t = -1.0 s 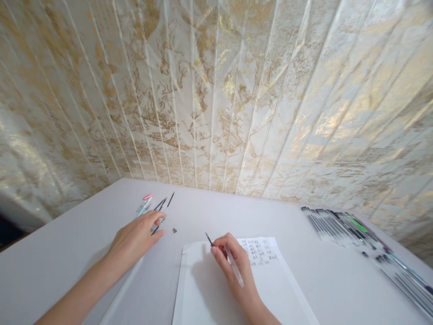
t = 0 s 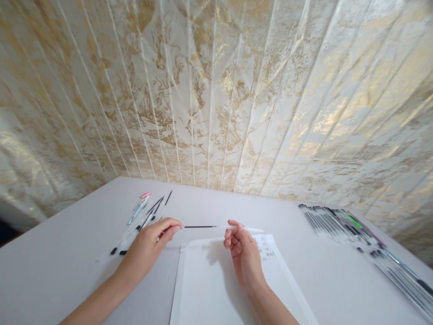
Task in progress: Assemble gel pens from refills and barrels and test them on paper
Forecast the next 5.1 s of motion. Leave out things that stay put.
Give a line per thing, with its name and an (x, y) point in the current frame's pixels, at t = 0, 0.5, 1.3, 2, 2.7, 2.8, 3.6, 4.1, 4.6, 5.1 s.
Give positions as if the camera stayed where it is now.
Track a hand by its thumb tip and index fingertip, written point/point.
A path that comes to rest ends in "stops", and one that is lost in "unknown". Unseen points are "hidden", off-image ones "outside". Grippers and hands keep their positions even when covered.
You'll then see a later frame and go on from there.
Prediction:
clear pen barrel: (242, 229) (229, 238) (234, 232) (230, 233) (230, 237) stops
black ink refill: (200, 227) (219, 238) (238, 234) (235, 233) (235, 239) (235, 239) (237, 240) (238, 240) (239, 239) (236, 236)
black pen end plug: (154, 218) (154, 218) (164, 215) (172, 213) (204, 230) (205, 230) (207, 234) stops
left hand: (180, 227)/(181, 233) (201, 238)/(205, 241) (148, 216)/(154, 218) (175, 217)/(175, 218) (203, 224)/(209, 224) (204, 225)/(210, 224) (205, 227)/(210, 224) (206, 230)/(211, 228) (208, 234)/(208, 233) (206, 234)/(207, 233)
right hand: (240, 225)/(230, 223) (225, 232)/(216, 233) (230, 233)/(231, 230) (229, 232)/(228, 231) (223, 237)/(223, 236) (223, 238)/(223, 236) (224, 237)/(224, 235) (228, 232)/(226, 235) (224, 233)/(224, 238) (225, 233)/(224, 231)

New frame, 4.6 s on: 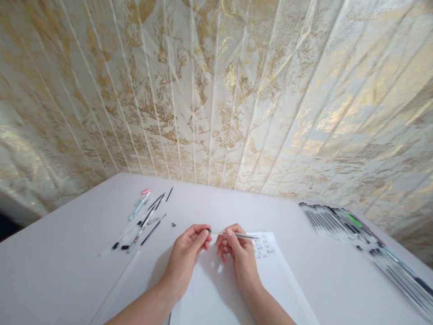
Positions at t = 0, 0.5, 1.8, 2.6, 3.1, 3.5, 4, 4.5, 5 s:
clear pen barrel: (235, 235) (233, 233) (232, 231) (230, 231) (230, 230) (240, 222) (270, 235) (258, 243) (255, 242)
black ink refill: (240, 236) (237, 233) (235, 231) (233, 231) (234, 230) (243, 222) (268, 232) (254, 241) (252, 242)
black pen end plug: (209, 230) (207, 230) (206, 229) (205, 230) (206, 232) (216, 222) (277, 245) (280, 251) (275, 244)
left hand: (209, 230)/(209, 230) (207, 230)/(208, 229) (206, 230)/(207, 230) (204, 229)/(205, 235) (205, 230)/(206, 240) (215, 221)/(215, 225) (245, 266)/(249, 280) (233, 304)/(235, 274) (230, 296)/(235, 273)
right hand: (225, 229)/(225, 234) (226, 230)/(224, 227) (228, 225)/(228, 235) (227, 227)/(224, 231) (228, 226)/(224, 229) (241, 217)/(238, 220) (254, 219)/(247, 224) (241, 235)/(240, 238) (238, 239)/(239, 246)

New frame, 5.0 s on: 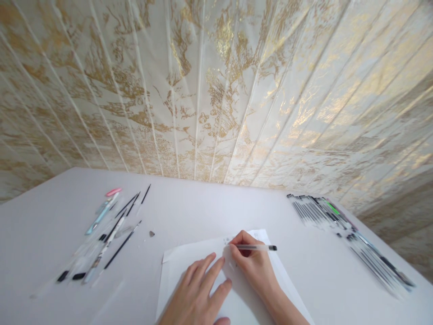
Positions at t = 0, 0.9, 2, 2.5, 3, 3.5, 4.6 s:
clear pen barrel: (251, 247) (250, 247) (251, 248) (258, 245) (262, 252) (269, 270) (277, 253)
black ink refill: (248, 247) (247, 247) (248, 248) (253, 245) (257, 249) (263, 266) (270, 255)
black pen end plug: (273, 248) (271, 247) (272, 247) (281, 246) (291, 271) (305, 300) (319, 257)
left hand: (224, 312)/(229, 284) (213, 313)/(228, 278) (212, 311)/(227, 278) (212, 312)/(228, 280) (176, 281)/(190, 268) (114, 233)/(125, 230) (171, 227)/(174, 224)
right hand: (232, 245)/(233, 253) (232, 247)/(234, 254) (232, 247)/(235, 254) (235, 241)/(240, 251) (245, 233)/(238, 234) (242, 242)/(241, 242) (252, 235)/(246, 239)

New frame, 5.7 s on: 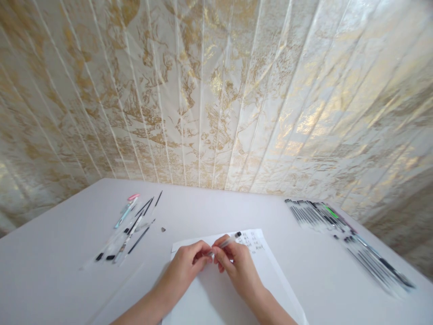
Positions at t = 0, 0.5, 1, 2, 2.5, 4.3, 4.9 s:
clear pen barrel: (225, 245) (337, 258) (342, 260) (356, 268) stops
black ink refill: (223, 246) (334, 254) (339, 257) (355, 266) stops
black pen end plug: (238, 235) hidden hidden (332, 240) stops
clear pen barrel: (123, 288) (123, 288) (123, 288) (123, 288) (144, 270) (214, 270) (211, 266)
black ink refill: (158, 199) (158, 199) (158, 199) (158, 199) (158, 199) (162, 193) (196, 237)
left hand: (209, 259)/(213, 262) (212, 262)/(214, 264) (211, 262)/(215, 267) (113, 227)/(104, 238) (139, 285)/(130, 298) (174, 184)/(171, 183) (199, 228)/(197, 238)
right hand: (212, 248)/(213, 260) (337, 260)/(341, 267) (329, 248)/(331, 246) (206, 258)/(204, 266) (189, 268)/(192, 271) (226, 228)/(217, 245) (200, 248)/(202, 265)

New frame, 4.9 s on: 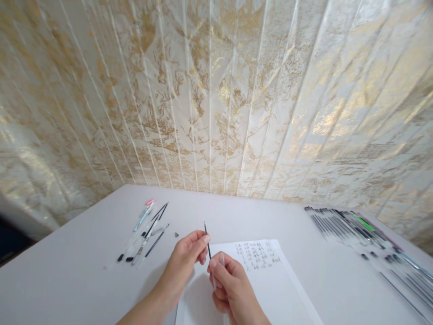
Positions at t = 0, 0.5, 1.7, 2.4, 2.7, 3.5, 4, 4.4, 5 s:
clear pen barrel: (223, 275) (218, 276) (222, 297) (232, 277) (260, 242) (242, 227) (236, 234) (223, 242) (221, 247)
black ink refill: (208, 243) (198, 251) (202, 248) (233, 226) (211, 224) (216, 229) (241, 235) (229, 243) (226, 247)
left hand: (210, 234)/(208, 244) (194, 218)/(192, 231) (172, 221)/(164, 230) (209, 245)/(206, 256) (182, 234)/(175, 243) (184, 234)/(178, 244) (172, 227)/(182, 216) (126, 239)/(138, 237) (147, 229)/(146, 235)
right hand: (211, 255)/(214, 273) (202, 267)/(208, 284) (201, 266)/(205, 283) (230, 237)/(222, 246) (275, 212)/(255, 218) (260, 217)/(247, 224) (249, 230)/(240, 232) (237, 239)/(230, 240) (233, 241)/(226, 243)

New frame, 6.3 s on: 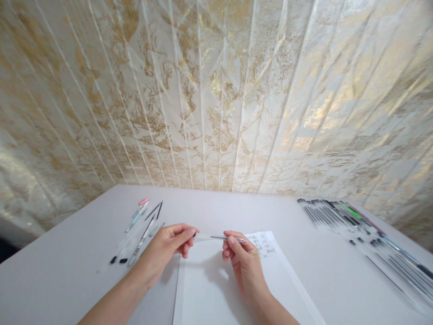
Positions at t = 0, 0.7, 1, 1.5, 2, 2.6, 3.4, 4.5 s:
clear pen barrel: (221, 237) (218, 234) (216, 232) (215, 235) (211, 237) (211, 234) (211, 236) (211, 241)
black ink refill: (226, 238) (224, 235) (222, 233) (221, 236) (214, 239) (216, 235) (216, 237) (213, 241)
black pen end plug: (195, 235) (191, 228) (186, 223) stops
left hand: (197, 228)/(199, 237) (192, 224)/(189, 228) (187, 218)/(186, 224) (190, 220)/(187, 227) (187, 220)/(185, 225) stops
right hand: (230, 236)/(225, 234) (224, 238)/(231, 235) (225, 239)/(232, 240) (223, 242)/(229, 243) (222, 238)/(221, 259) (219, 241)/(221, 238) (219, 242)/(222, 243) (217, 248)/(219, 251)

